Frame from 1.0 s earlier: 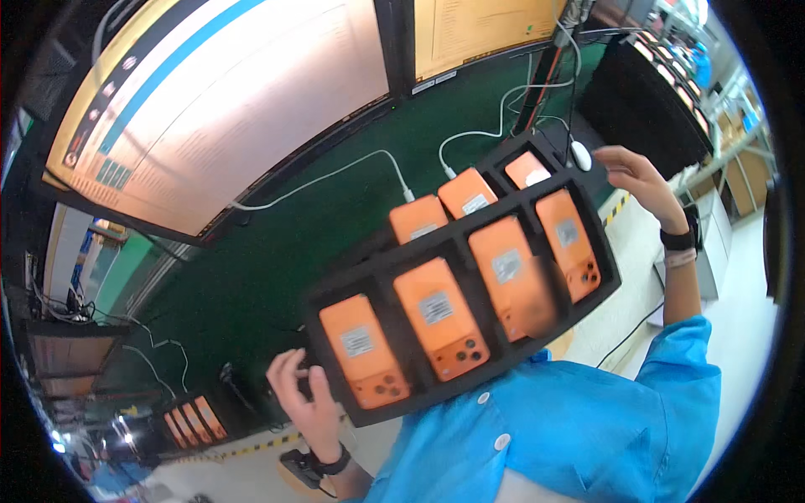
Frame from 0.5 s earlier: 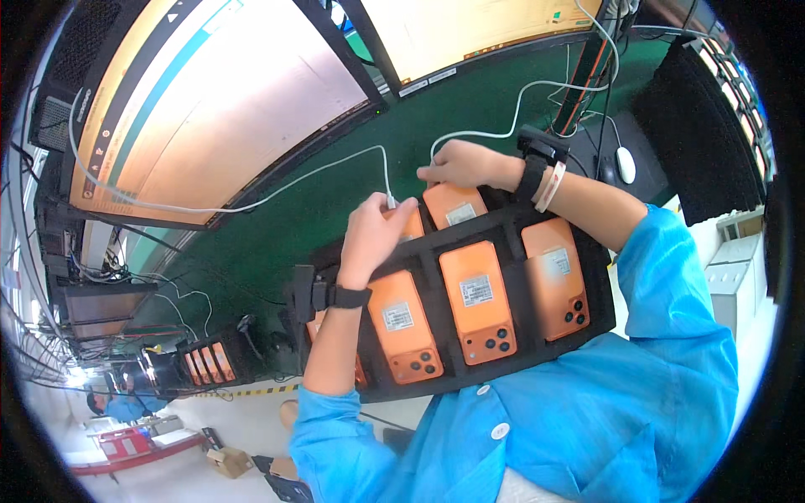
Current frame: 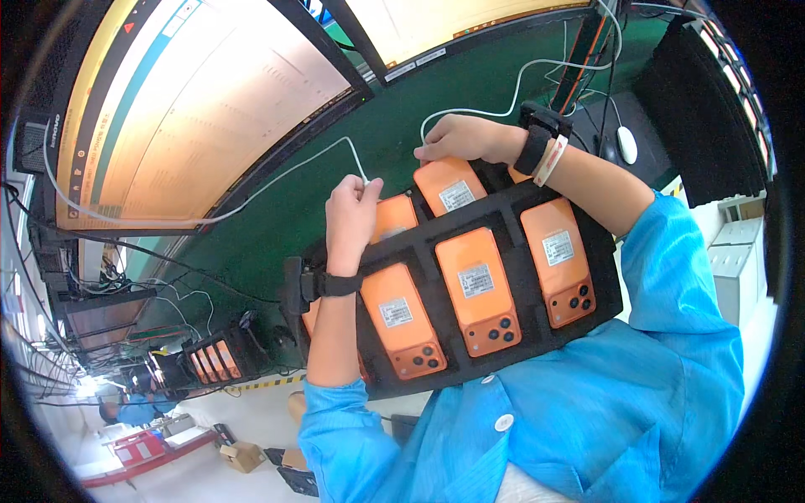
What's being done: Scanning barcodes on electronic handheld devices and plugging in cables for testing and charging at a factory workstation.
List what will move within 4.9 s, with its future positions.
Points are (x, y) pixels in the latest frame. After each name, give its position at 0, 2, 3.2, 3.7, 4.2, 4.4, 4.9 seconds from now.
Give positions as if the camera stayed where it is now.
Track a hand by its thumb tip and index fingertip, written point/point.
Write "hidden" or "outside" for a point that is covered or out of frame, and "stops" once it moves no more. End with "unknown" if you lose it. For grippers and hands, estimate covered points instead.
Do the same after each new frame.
orange smartphone: (558, 262) (558, 262) (544, 241) (547, 238) (543, 242) (535, 230) (547, 242)
white charging cable: (258, 192) (200, 226) stops
white charging cable: (528, 64) (575, 104) (559, 80) (555, 92) (598, 151) (581, 145) (568, 99)
black barcode scanner: hidden (567, 147) (582, 171) (577, 157) (707, 208) (712, 239) (614, 189)
left hand: (376, 181)/(368, 198) (518, 262)/(516, 218) (537, 223)/(524, 186) (544, 220)/(525, 169) (539, 217)/(524, 171) (530, 213)/(519, 168) (542, 221)/(519, 175)
right hand: (416, 153)/(435, 163) (568, 171)/(567, 167) (569, 204)/(581, 194) (565, 177)/(574, 177) (625, 278)/(640, 255) (610, 285)/(629, 261) (588, 202)/(598, 192)

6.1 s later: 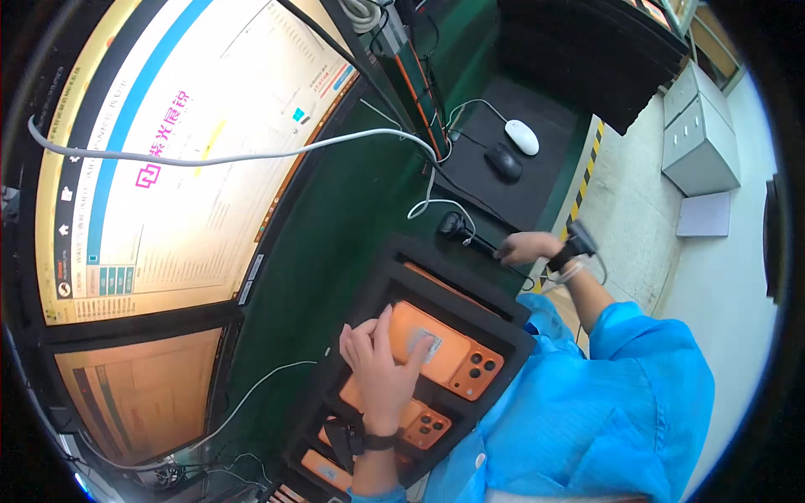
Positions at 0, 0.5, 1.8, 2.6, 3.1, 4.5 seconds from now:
orange smartphone: (444, 351) (448, 349) (453, 341) (455, 341) (450, 340) (448, 367)
white charging cable: (428, 151) (428, 151) (449, 210) (391, 204) (409, 191) (425, 128)
black barcode scanner: (472, 236) (465, 241) (554, 230) (504, 231) hidden hidden
black computer mouse: (503, 161) (503, 160) (496, 184) (496, 184) (496, 184) hidden
left hand: (426, 339)/(388, 311) (430, 340)/(391, 311) (433, 333)/(393, 305) (438, 334)/(395, 306) (433, 334)/(394, 307) (441, 377)/(417, 338)
right hand: (506, 264)/(509, 259) (507, 183)/(502, 155) (563, 261)/(547, 242) (509, 273)/(502, 262) (479, 249)/(475, 238) (421, 268)/(429, 299)

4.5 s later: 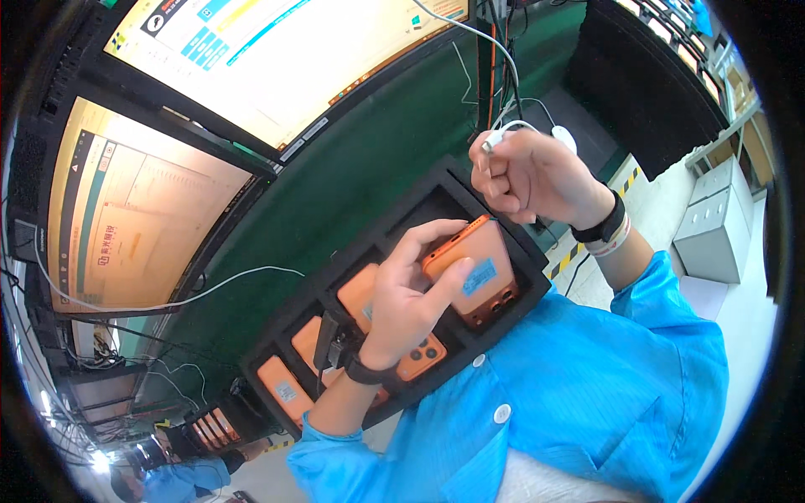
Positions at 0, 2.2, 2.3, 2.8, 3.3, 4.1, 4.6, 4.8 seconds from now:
orange smartphone: (474, 270) (444, 259) stops
white charging cable: (157, 306) (157, 306) (157, 306) (170, 342) (233, 328) (197, 322) (200, 345) (191, 342)
white charging cable: (509, 69) (456, 122) stops
black barcode scanner with yellow tail: hidden hidden hidden hidden hidden (263, 427) (267, 433) (236, 416)
left hand: (472, 268)/(459, 224) (264, 281)/(259, 281) (257, 286)/(247, 291) (176, 313)/(204, 311) (265, 376)/(267, 362) (288, 434)/(284, 420) (268, 436)/(298, 436) (252, 420)/(266, 417)
right hand: (496, 138)/(493, 170) (440, 197)/(422, 172) (427, 209)/(413, 184) (281, 309)/(270, 263) (319, 271)/(345, 272) (299, 373)/(263, 337) (295, 375)/(266, 336) (294, 374)/(272, 342)

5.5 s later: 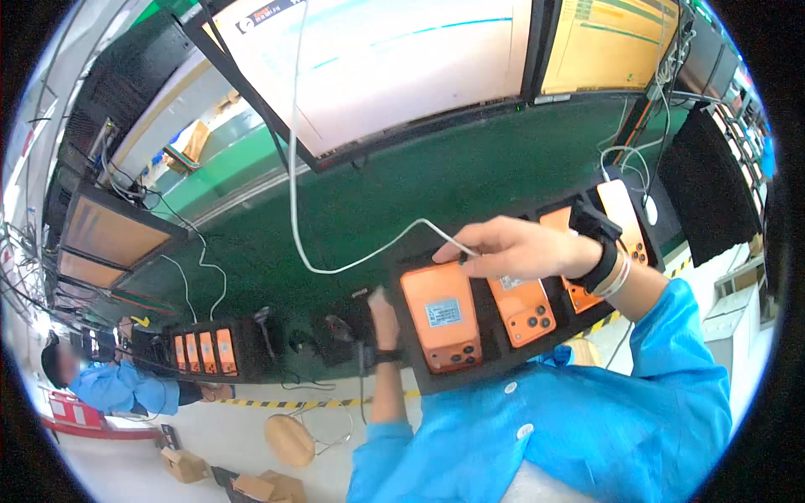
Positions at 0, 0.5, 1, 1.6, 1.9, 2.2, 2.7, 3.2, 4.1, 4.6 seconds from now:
orange smartphone: (441, 316) (456, 335) (460, 338) (452, 337) (451, 278) (431, 292) stops
white charging cable: (314, 269) (394, 253) (465, 227) (483, 231) (407, 188) (322, 289) hidden hidden hidden hidden
black barcode scanner with yellow tail: (377, 299) (404, 299) stops
white charging cable: (216, 270) (216, 270) (216, 270) (216, 270) (216, 270) (216, 270) (216, 270) (238, 247) (225, 253) (230, 252)
white charging cable: (184, 279) (184, 279) (184, 279) (184, 279) (184, 279) (184, 279) (184, 279) (184, 279) (199, 274) (204, 275)
left hand: (382, 294)/(385, 288) (475, 347)/(461, 320) (473, 345)/(456, 323) (422, 356)/(399, 337) (359, 424)/(364, 420) (337, 443)/(343, 440) (243, 443)/(247, 443) (187, 358)/(192, 358) (207, 312)/(207, 313) (208, 313)/(208, 314)
right hand: (465, 269)/(442, 257) (472, 312)/(477, 316) (450, 336)/(447, 325) (449, 310)/(444, 297) (448, 248)/(432, 218) (354, 356)/(346, 350) (211, 369)/(223, 367) (231, 307)/(242, 307) (219, 309)/(228, 311) (218, 313)/(228, 315)

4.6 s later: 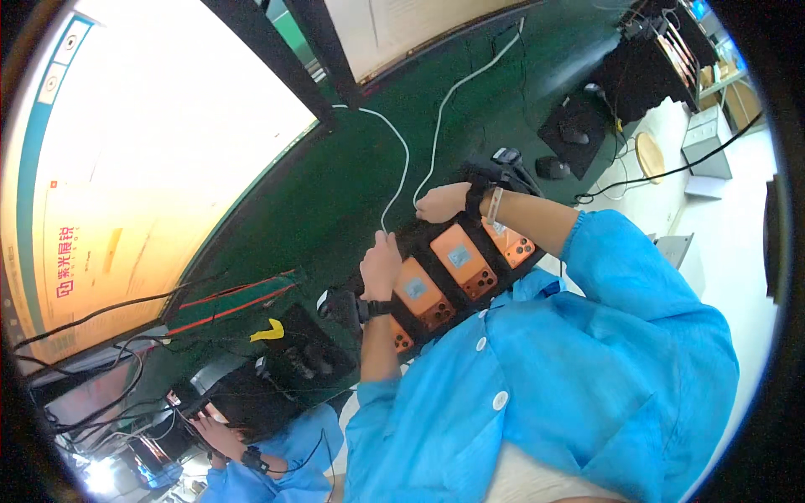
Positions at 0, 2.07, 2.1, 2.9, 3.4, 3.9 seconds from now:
white charging cable: (450, 91) (481, 84) (475, 84) (480, 82) (471, 86) (444, 72)
white charging cable: (405, 151) (359, 141) stops
orange smartphone: (511, 241) (497, 222) (493, 226) (515, 221) (516, 222) (489, 213)
left hand: (393, 236)/(385, 241) (486, 229)/(462, 224) (486, 232)/(465, 229) (499, 216)/(490, 205) (505, 217)/(496, 206) (403, 285)/(403, 280)
right hand: (419, 219)/(428, 214) (510, 181)/(513, 165) (507, 184)/(511, 172) (503, 185)/(497, 186) (503, 195)/(495, 193) (436, 195)/(425, 167)

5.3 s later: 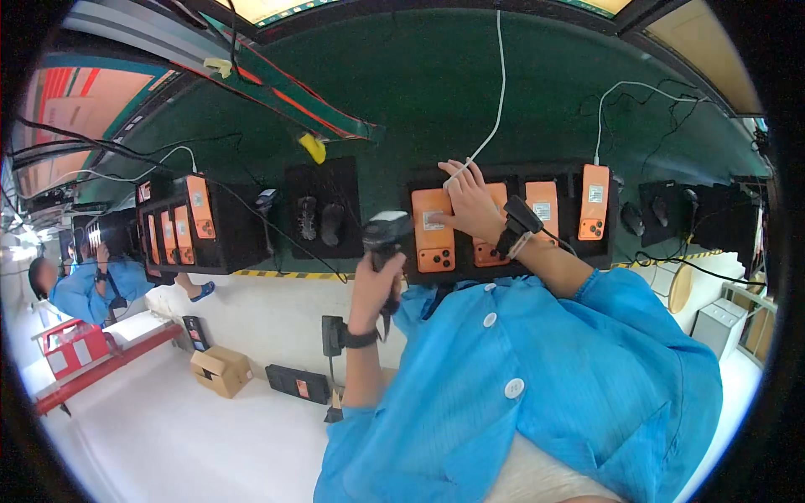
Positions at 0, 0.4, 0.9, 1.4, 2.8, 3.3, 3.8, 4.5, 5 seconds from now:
white charging cable: (502, 101) (499, 100) (493, 105) (525, 109) (510, 96) stops
orange smartphone: (433, 230) (433, 230) (433, 230) (432, 234) (438, 203) stops
black barcode scanner: (386, 245) (411, 253) (385, 200) (387, 190) stops
black foam tray: (513, 224) (513, 224) (513, 224) (513, 224) (498, 227) (510, 223) (499, 210) stops
left hand: (401, 256)/(395, 257) (429, 268)/(422, 276) (398, 215)/(382, 208) (427, 213)/(424, 198) (410, 238)/(395, 223) (418, 231)/(403, 213) (396, 217)/(381, 217) (397, 210)/(404, 213) (396, 215)/(409, 216)
right hand: (434, 218)/(451, 189) (431, 218)/(451, 190) (436, 225)/(440, 196) (446, 203)/(441, 199) (572, 149)/(580, 135) (609, 212)/(617, 207) (596, 199)/(594, 190) (606, 196)/(588, 193) (602, 188)/(589, 189)

